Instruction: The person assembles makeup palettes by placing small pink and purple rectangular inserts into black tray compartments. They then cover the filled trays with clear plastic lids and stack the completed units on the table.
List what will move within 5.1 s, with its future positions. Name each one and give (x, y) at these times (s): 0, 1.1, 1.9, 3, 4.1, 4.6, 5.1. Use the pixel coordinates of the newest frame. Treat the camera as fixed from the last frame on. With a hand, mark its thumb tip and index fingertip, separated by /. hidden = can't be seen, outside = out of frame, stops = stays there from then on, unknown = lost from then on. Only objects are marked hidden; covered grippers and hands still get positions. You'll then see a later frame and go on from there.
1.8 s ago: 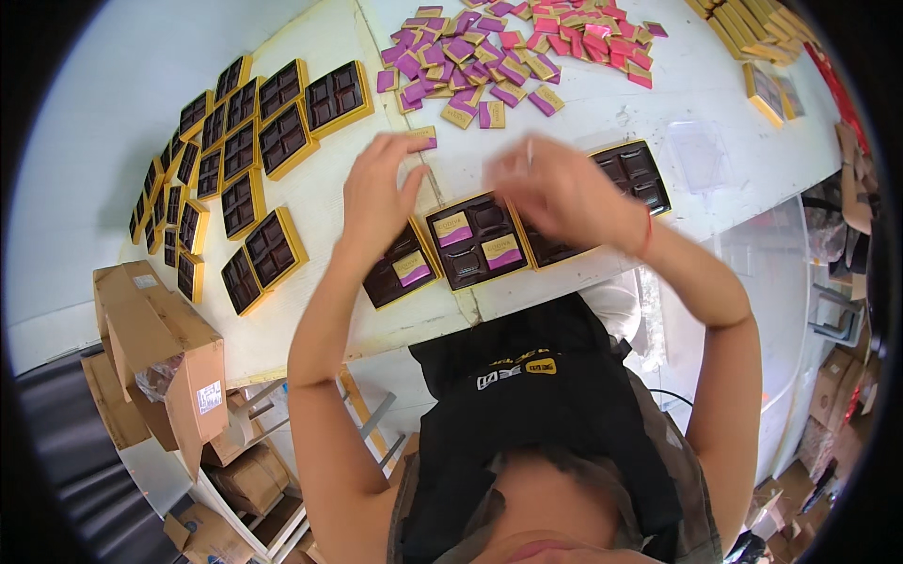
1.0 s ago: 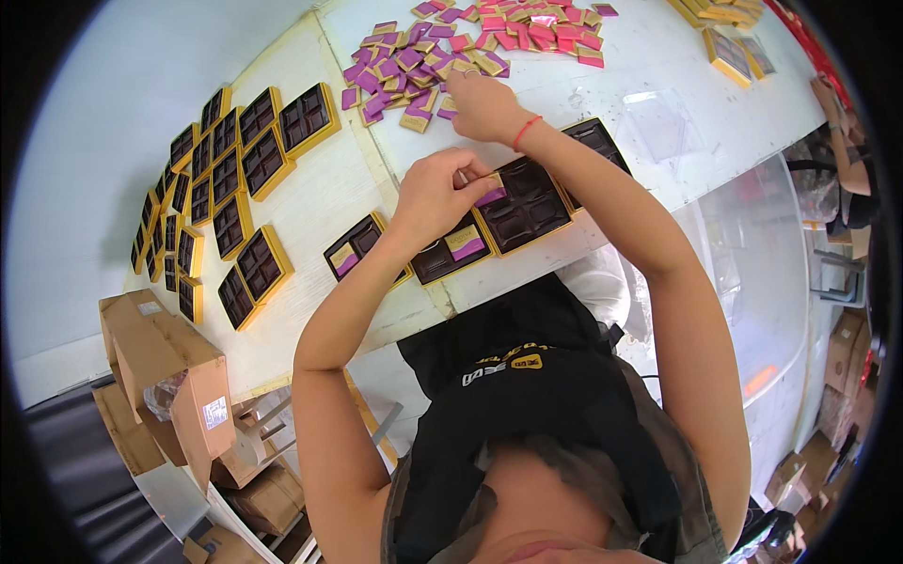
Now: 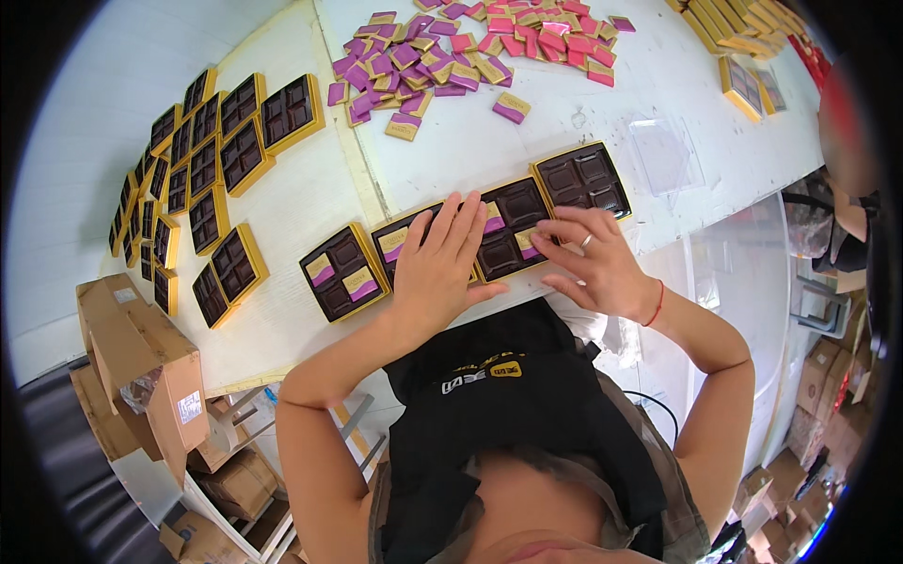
purple and gold insert: (511, 107) (603, 193) (597, 203) (605, 210) stops
purple and gold insert: (404, 125) (414, 157) (574, 175) (562, 183) stops
pink and gold insert: hidden hidden hidden (516, 32) (575, 205) (578, 218) (574, 220)
pink and gold insert: hidden hidden hidden (601, 80) (594, 173) stops
left hand: (499, 283)/(485, 209) (417, 174)/(401, 152) (574, 173)/(566, 164) (521, 37)/(521, 28) (574, 223)/(558, 192) (561, 251)/(558, 220) (532, 73)/(517, 54)
right hand: (546, 276)/(540, 242) (614, 198)/(600, 181) (599, 232)/(601, 194) (596, 79)/(603, 72) (600, 168)/(591, 161) (593, 184)/(593, 169) (556, 68)/(572, 62)

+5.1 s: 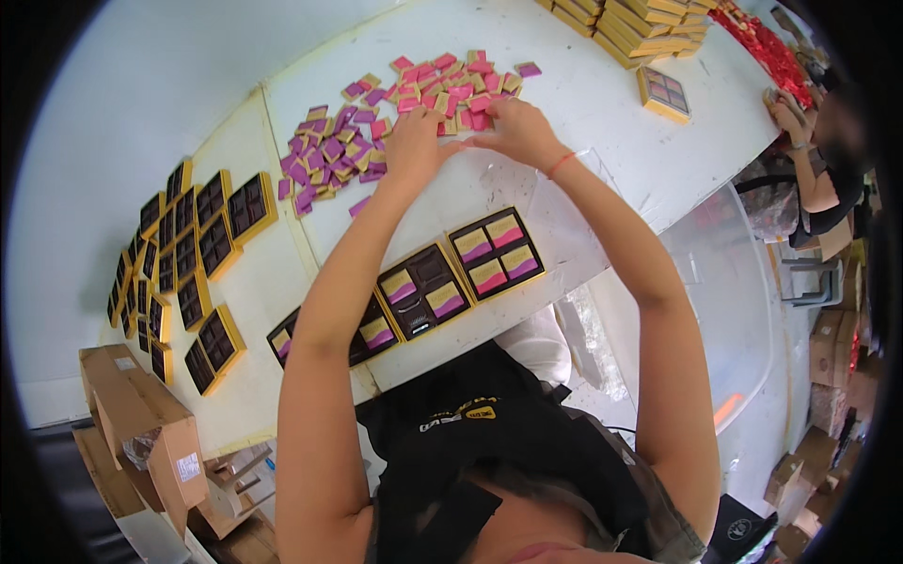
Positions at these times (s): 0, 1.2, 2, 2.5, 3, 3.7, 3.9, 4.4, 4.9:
pink and gold insert: (483, 120) (429, 240) (432, 271) stops
pink and gold insert: hidden hidden hidden hidden (396, 173) (339, 343) (347, 347) (347, 345) hidden
pink and gold insert: hidden hidden hidden (485, 129) (457, 160) (356, 292) (355, 299) (359, 304) hidden
left hand: (455, 142)/(439, 126) (423, 307)/(410, 296) (438, 336)/(433, 301) (465, 133)/(447, 123) (408, 184)/(401, 152) (374, 351)/(356, 316) (384, 359)/(368, 328) (374, 360)/(371, 346) (381, 318)/(373, 297)
right hand: (476, 132)/(491, 122) (447, 241)/(430, 225) (458, 269)/(441, 264) (485, 143)/(503, 133) (472, 161)/(467, 173) (377, 288)/(368, 277) (379, 290)/(370, 278) (392, 300)/(372, 291) (488, 120)/(491, 97)

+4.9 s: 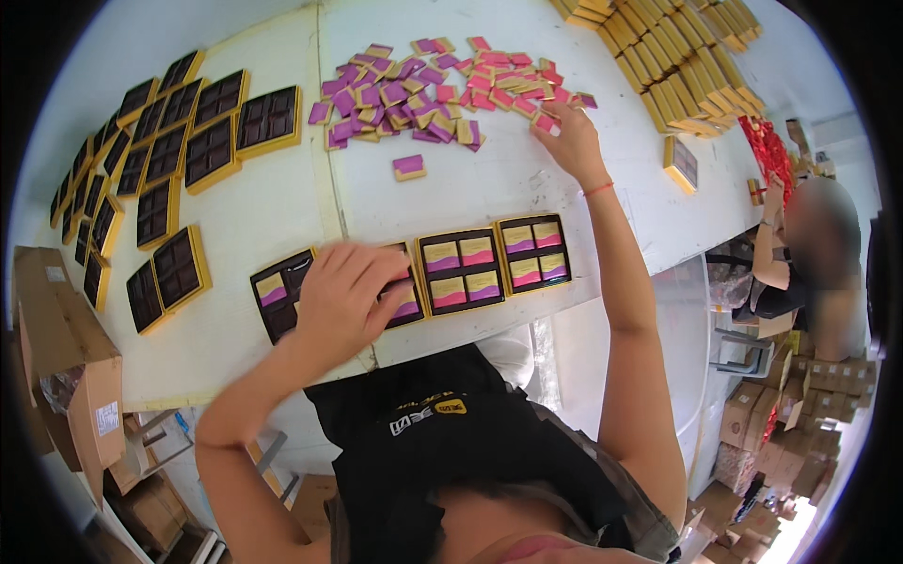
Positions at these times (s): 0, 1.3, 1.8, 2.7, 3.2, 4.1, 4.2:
pink and gold insert: (543, 123) (299, 273) (309, 283) (297, 276) stops
clear plastic lid: (605, 220) (605, 220) (605, 220) (605, 220) (622, 191) (527, 227) (527, 227)
left hand: (401, 287)/(404, 263) (284, 316)/(286, 304) (307, 349)/(291, 313) (507, 313)/(509, 234) (493, 293)/(489, 206) (508, 288)/(482, 204) (511, 287)/(486, 203)
right hand: (534, 127)/(543, 108) (319, 267)/(304, 255) (334, 318)/(323, 284) (607, 221)/(610, 182) (617, 191)/(623, 181) (574, 239)/(580, 184) (581, 243)/(589, 187)

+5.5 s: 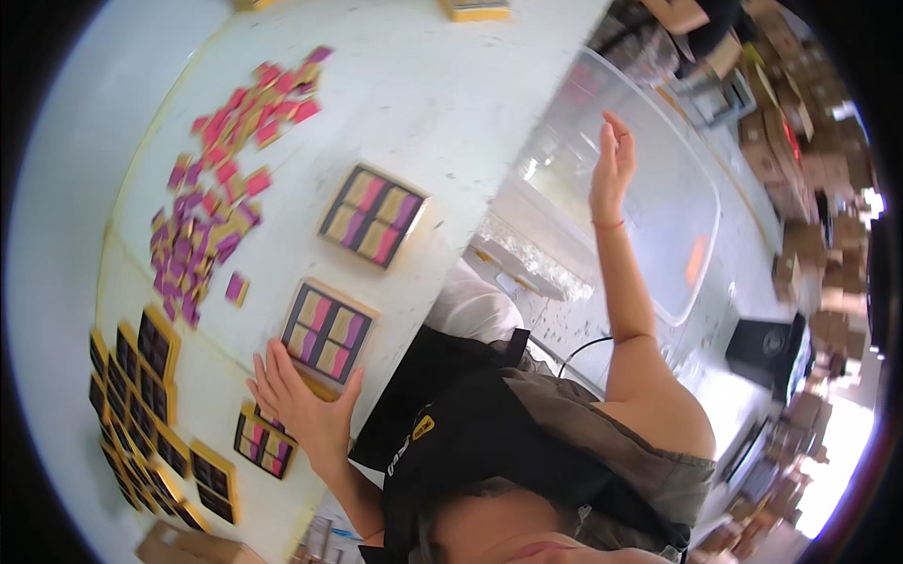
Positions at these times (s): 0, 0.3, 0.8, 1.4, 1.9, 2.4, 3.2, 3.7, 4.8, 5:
black tray with gold rim: (327, 334) (346, 268) (345, 256) stops
clear plastic lid: (327, 334) (347, 266) (344, 256) stops
clear plastic lid: hidden hidden hidden (587, 221) (250, 429) (285, 419) (294, 398) (297, 389) stops
clear plastic lid: hidden hidden hidden (580, 206) (329, 311) (283, 347) (283, 347) (267, 303) (240, 462) (249, 446)
clear plastic lid: hidden hidden hidden (580, 176) (295, 325) (222, 375) stops
left hand: (352, 373)/(275, 339) (364, 315)/(285, 285) (340, 334)/(297, 321) (422, 327)/(383, 286) (241, 442)/(212, 433) (316, 429)/(315, 445) (338, 421)/(284, 404) (343, 411)/(290, 397) (258, 452)/(240, 457) (254, 435)/(239, 437)
right hand: (588, 140)/(591, 128) (588, 208)/(591, 221) (599, 196)/(597, 207) (607, 204)/(590, 183) (330, 301)/(306, 283) (340, 438)/(258, 416) (331, 415)/(257, 404) (305, 299)/(225, 295) (225, 435)/(214, 429) (239, 422)/(222, 415)

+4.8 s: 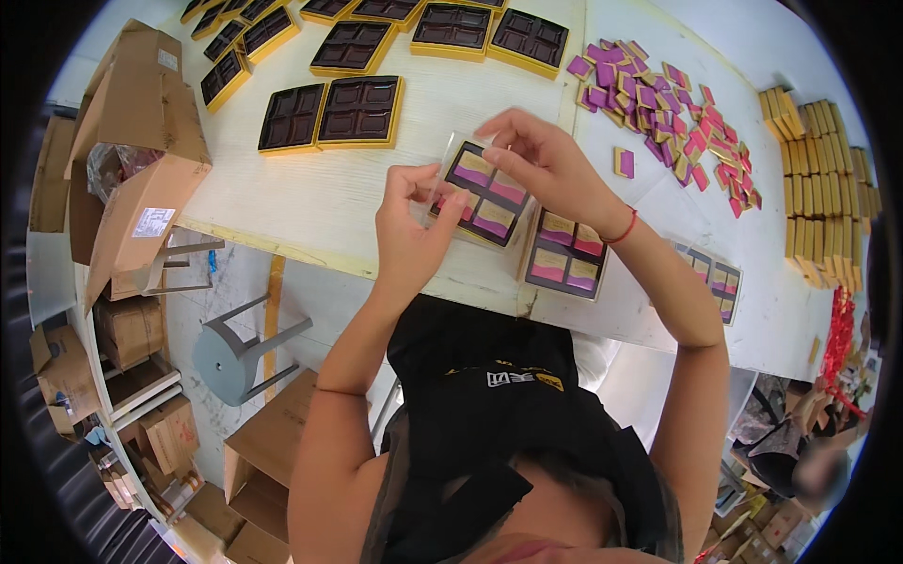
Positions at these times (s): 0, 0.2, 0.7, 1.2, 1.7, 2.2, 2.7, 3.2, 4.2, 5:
black tray with gold rim: (484, 195) (484, 193) (494, 213) (575, 250) hidden hidden hidden (779, 321) hidden hidden
black tray with gold rim: (567, 254) (567, 254) (567, 254) (567, 254) hidden hidden hidden (778, 326) hidden hidden
black tray with gold rim: (689, 272) (689, 272) (689, 272) (672, 280) (612, 259) (614, 274) (692, 324) (788, 324) hidden hidden
black tray with gold rim: (724, 292) (724, 292) (724, 292) (724, 292) (724, 292) (756, 310) (701, 316) (795, 326) hidden hidden
clear plastic lid: (724, 292) (724, 292) (724, 292) (724, 292) (724, 292) (758, 313) (702, 315) (798, 327) hidden hidden
clear plastic lid: (689, 272) (689, 272) (689, 272) (674, 278) (612, 259) (614, 274) hidden hidden hidden hidden
clear plastic lid: (480, 186) (480, 189) (511, 212) (599, 255) hidden hidden hidden hidden hidden hidden
left hand: (462, 199)/(436, 169) (466, 186)/(447, 160) (474, 210)/(455, 151) (563, 262)/(551, 186) (564, 238)/(557, 188) (599, 268)/(592, 221) (705, 303)/(698, 293) (808, 315)/(790, 318) (620, 153)/(630, 118) (478, 177)/(488, 136)
right hand: (496, 156)/(485, 134) (487, 165)/(484, 138) (510, 270)/(489, 175) (667, 315)/(695, 238) (618, 326)/(677, 220) (721, 344)/(775, 277) (715, 378)/(746, 341) (803, 346)/(792, 345) (803, 328)/(798, 319) (655, 247)/(653, 194)

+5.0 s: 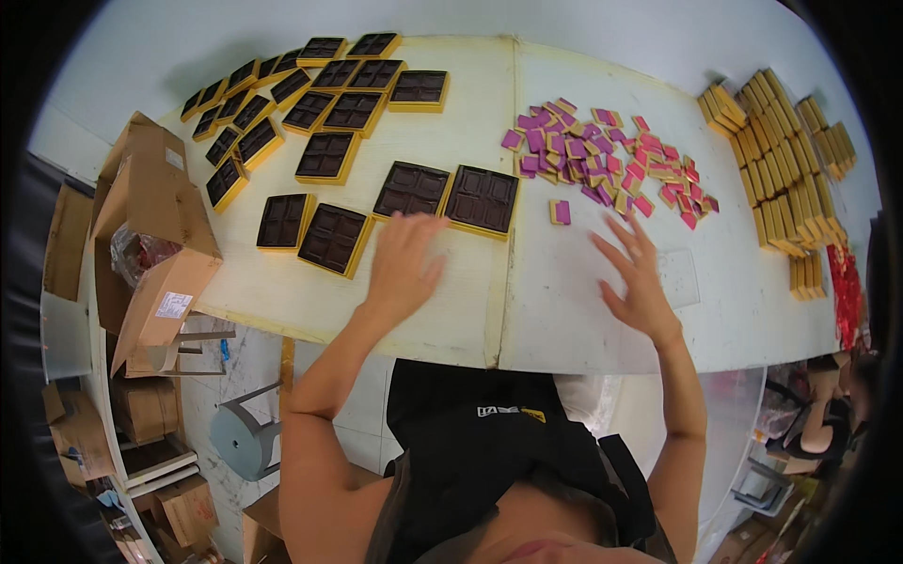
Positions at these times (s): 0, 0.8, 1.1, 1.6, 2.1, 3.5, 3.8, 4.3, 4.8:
black tray with gold rim: (481, 200) (618, 286) (606, 279) (641, 297) stops
black tray with gold rim: (411, 193) (463, 230) (534, 281) (536, 286) (548, 298) (574, 290) stops
black tray with gold rim: (334, 237) (334, 237) (334, 237) (445, 285) (494, 291) stops
black tray with gold rim: (285, 221) (285, 221) (285, 221) (285, 221) (285, 221) (411, 283) (430, 272) (414, 276) (440, 274)
left hand: (438, 254)/(439, 219) (470, 283)/(473, 254) (448, 309)/(444, 274) (459, 326)/(464, 311) (310, 263)/(291, 250) (399, 326)/(400, 299) (393, 306)/(400, 291) (412, 324)/(408, 306) (485, 220)/(488, 200)
right hand: (609, 282)/(591, 235) (616, 330)/(611, 311) (596, 320)/(610, 284) (565, 329)/(568, 306) (559, 340)/(579, 330) (582, 329)/(602, 313) (585, 331)/(603, 312) (579, 328)/(607, 295) (586, 254)/(600, 220)

